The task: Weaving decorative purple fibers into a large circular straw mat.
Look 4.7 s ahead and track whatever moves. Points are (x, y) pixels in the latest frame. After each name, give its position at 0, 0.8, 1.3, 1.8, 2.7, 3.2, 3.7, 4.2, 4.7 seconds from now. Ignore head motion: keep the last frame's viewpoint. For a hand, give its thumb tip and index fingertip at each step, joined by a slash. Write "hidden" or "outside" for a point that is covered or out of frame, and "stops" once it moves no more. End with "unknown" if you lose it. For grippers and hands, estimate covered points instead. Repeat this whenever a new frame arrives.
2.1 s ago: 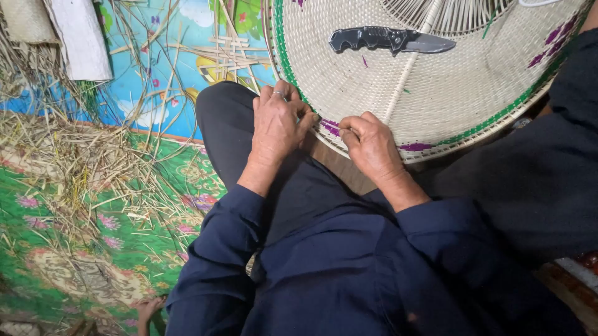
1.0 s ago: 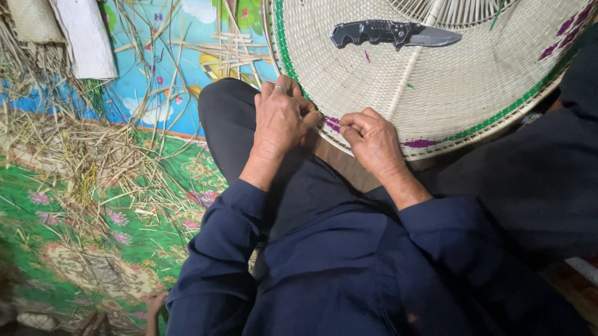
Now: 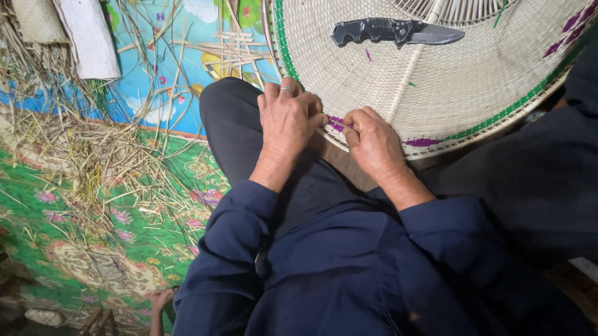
thin purple fiber strip: (328, 117) (319, 116) (320, 116) (320, 116) (290, 60) (296, 60) stops
left hand: (327, 121)/(316, 111) (316, 114)/(309, 112) (319, 114)/(311, 112) (317, 116)/(313, 113) (316, 115)/(314, 112) (314, 114)/(315, 111) (317, 114)/(314, 112) (321, 120)/(318, 109) (322, 123)/(316, 112)

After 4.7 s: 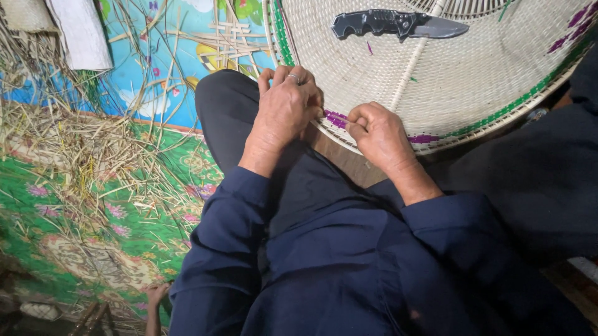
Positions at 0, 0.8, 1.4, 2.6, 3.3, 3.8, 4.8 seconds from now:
left hand: (323, 116)/(317, 104) (322, 112)/(317, 106) (322, 118)/(318, 109) (332, 121)/(324, 110) (319, 108)/(310, 105) (313, 112)/(306, 108) (316, 111)/(314, 110)

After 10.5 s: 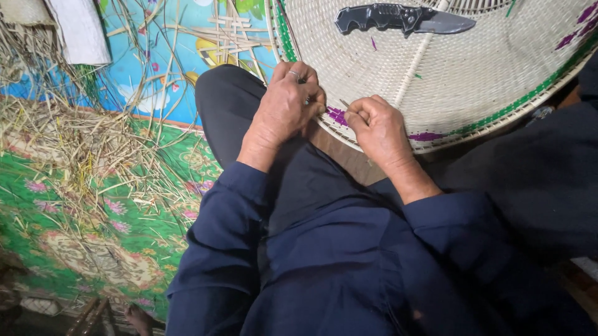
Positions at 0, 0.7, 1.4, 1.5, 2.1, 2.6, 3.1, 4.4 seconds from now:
thin purple fiber strip: (297, 52) (299, 51) (296, 44) (297, 42) (291, 45) (282, 45) (281, 42) (307, 42)
left hand: (319, 107)/(320, 102) (323, 109)/(322, 106) (325, 108)/(319, 103) (324, 106)/(317, 102) (321, 99)/(315, 98) (324, 103)/(314, 101) (324, 99)/(315, 100) (340, 105)/(331, 97)

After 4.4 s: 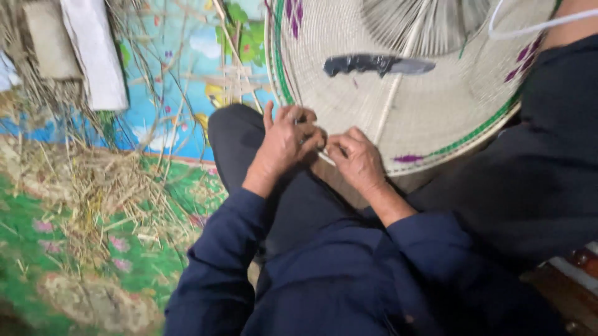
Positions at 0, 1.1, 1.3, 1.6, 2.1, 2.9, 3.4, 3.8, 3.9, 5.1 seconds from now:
thin purple fiber strip: (293, 93) (272, 89) (271, 89) (271, 90) stops
left hand: (324, 142)/(316, 136) (311, 139)/(304, 137) (311, 139)/(304, 138) (311, 140)/(304, 139) (312, 141)/(307, 140) (315, 141)/(309, 138) (317, 149)/(310, 138) (313, 142)/(308, 137) stops

